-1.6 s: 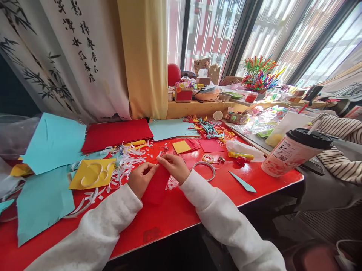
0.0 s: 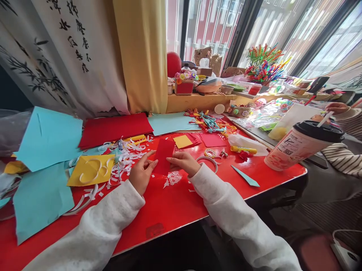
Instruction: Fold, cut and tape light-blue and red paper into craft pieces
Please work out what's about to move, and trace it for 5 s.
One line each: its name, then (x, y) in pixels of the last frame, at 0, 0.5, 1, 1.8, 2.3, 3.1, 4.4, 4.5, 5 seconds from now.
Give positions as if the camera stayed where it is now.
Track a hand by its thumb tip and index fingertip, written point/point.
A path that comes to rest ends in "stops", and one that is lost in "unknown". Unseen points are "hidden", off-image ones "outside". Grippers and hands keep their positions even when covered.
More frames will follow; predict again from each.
small creased red paper square: (163, 156) (165, 157) (162, 156) (166, 160) (161, 169) (163, 172) (165, 178) (165, 180) (164, 182)
left hand: (157, 160)/(155, 151) (172, 171)/(166, 161) (156, 159)/(160, 154) (161, 164)/(161, 153) (155, 159)/(157, 163) (170, 175)/(167, 158) (160, 164)/(160, 155) (160, 165)/(162, 158) (162, 166)/(165, 164)
right hand: (167, 158)/(167, 161) (164, 162)/(174, 166) (171, 154)/(177, 161) (168, 156)/(174, 163) (164, 163)/(168, 168) (163, 167)/(168, 174) (171, 160)/(168, 159) (171, 160)/(168, 159) (170, 164)/(168, 162)

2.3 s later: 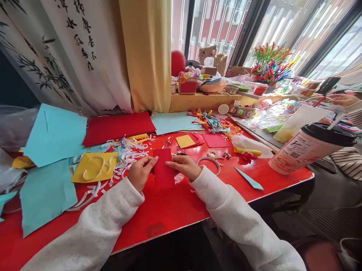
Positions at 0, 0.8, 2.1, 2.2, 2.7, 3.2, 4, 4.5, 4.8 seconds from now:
small creased red paper square: (163, 168) (165, 171) (167, 177) (167, 179) (166, 181) (168, 186) (169, 188) (171, 186) (167, 178)
left hand: (158, 158)/(159, 162) (172, 175)/(169, 158) (162, 163)/(162, 154) (162, 165)/(165, 158) (165, 165)/(167, 163) (167, 171)/(169, 170) (170, 175)/(167, 178) (170, 174)/(170, 173) (168, 168)/(166, 167)
right hand: (166, 163)/(170, 167) (166, 166)/(170, 173) (174, 160)/(171, 158) (174, 160)/(170, 159) (172, 164)/(170, 162) (171, 168)/(169, 169) (170, 168)/(169, 168) (170, 167)/(168, 165) (172, 166)/(169, 158)

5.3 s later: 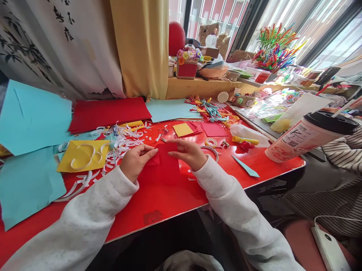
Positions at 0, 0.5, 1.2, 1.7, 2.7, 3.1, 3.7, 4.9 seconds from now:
small creased red paper square: (161, 164) (161, 164) (160, 165) (160, 169) (159, 175) (159, 176) (156, 168) (164, 170)
left hand: (160, 151)/(157, 151) (161, 154)/(157, 148) (161, 156)/(159, 150) (161, 159)/(161, 150) (161, 153)/(160, 156) (162, 155)/(161, 158) (153, 147)/(152, 150) (160, 156)/(153, 159)
right hand: (171, 154)/(166, 142) (171, 152)/(162, 142) (166, 155)/(163, 144) (163, 162)/(159, 161) (162, 168)/(159, 158) (161, 163)/(168, 165) (167, 167)/(165, 162) (162, 156)/(176, 158)

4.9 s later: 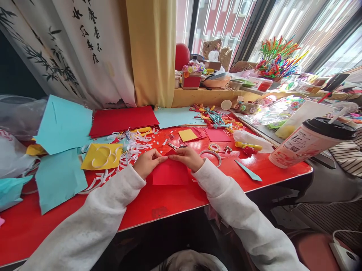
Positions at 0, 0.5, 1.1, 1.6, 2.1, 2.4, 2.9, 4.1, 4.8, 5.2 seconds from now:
small creased red paper square: (170, 170) (165, 168) (166, 169) (163, 170) (161, 170) (162, 170) (164, 169) (166, 173) (168, 176) (168, 175)
left hand: (167, 157)/(161, 160) (165, 152)/(164, 149) (165, 156)/(168, 150) (163, 158)/(167, 151) (164, 157)/(167, 152) (165, 155)/(168, 153) (166, 158)/(167, 155) (169, 162)/(169, 165) (173, 166)/(168, 168) (173, 165)/(166, 168)
right hand: (169, 157)/(181, 159) (170, 157)/(180, 161) (172, 155)/(169, 154) (174, 154)/(169, 150) (173, 156)/(170, 154) (173, 156)/(171, 156) (171, 160)/(168, 154) (170, 157)/(172, 159) (171, 154)/(174, 159) (173, 151)/(174, 156)

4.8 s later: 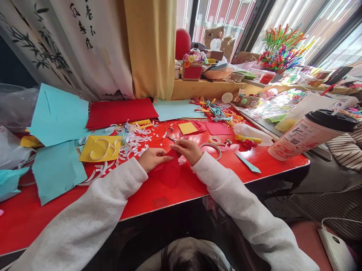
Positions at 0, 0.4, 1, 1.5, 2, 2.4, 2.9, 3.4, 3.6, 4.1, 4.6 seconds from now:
small creased red paper square: (169, 168) (169, 167) (169, 170) (173, 164) (173, 169) (173, 155) (167, 136) (175, 134) (175, 133) (175, 135) (174, 137)
left hand: (174, 158)/(168, 161) (174, 157)/(167, 160) (175, 158)/(169, 161) (175, 160)/(174, 162) (173, 158)/(171, 156) (167, 151)/(164, 147) (161, 141)/(161, 143) (162, 140)/(164, 139) (163, 142)/(162, 140) (163, 144)/(161, 140) (164, 144)/(161, 146)
right hand: (171, 146)/(175, 151) (173, 143)/(175, 149) (172, 145)/(174, 151) (176, 142)/(177, 146) (171, 147)/(172, 149) (173, 150)/(170, 148) (164, 145)/(161, 148) (170, 142)/(168, 144) (169, 144)/(168, 145) (168, 144)/(166, 146) (167, 145)/(165, 146)

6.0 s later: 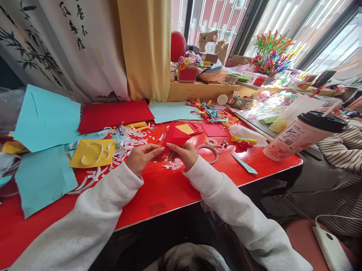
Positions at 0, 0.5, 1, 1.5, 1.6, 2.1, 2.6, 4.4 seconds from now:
small creased red paper square: (176, 139) (174, 139) (174, 140) (167, 160) (166, 163) (165, 162) (161, 163) (150, 161)
left hand: (164, 149)/(164, 149) (164, 149)/(164, 152) (164, 151)/(161, 155) (160, 147)/(159, 151) (160, 147)/(158, 151) (160, 148)/(159, 145) (160, 147)/(158, 148) (151, 139)/(146, 147)
right hand: (168, 144)/(167, 153) (168, 143)/(168, 151) (186, 131)/(190, 123) (164, 158)/(162, 153) (161, 158)/(161, 156) (162, 148)/(162, 153) (159, 155)/(163, 158) (168, 180)/(159, 164)

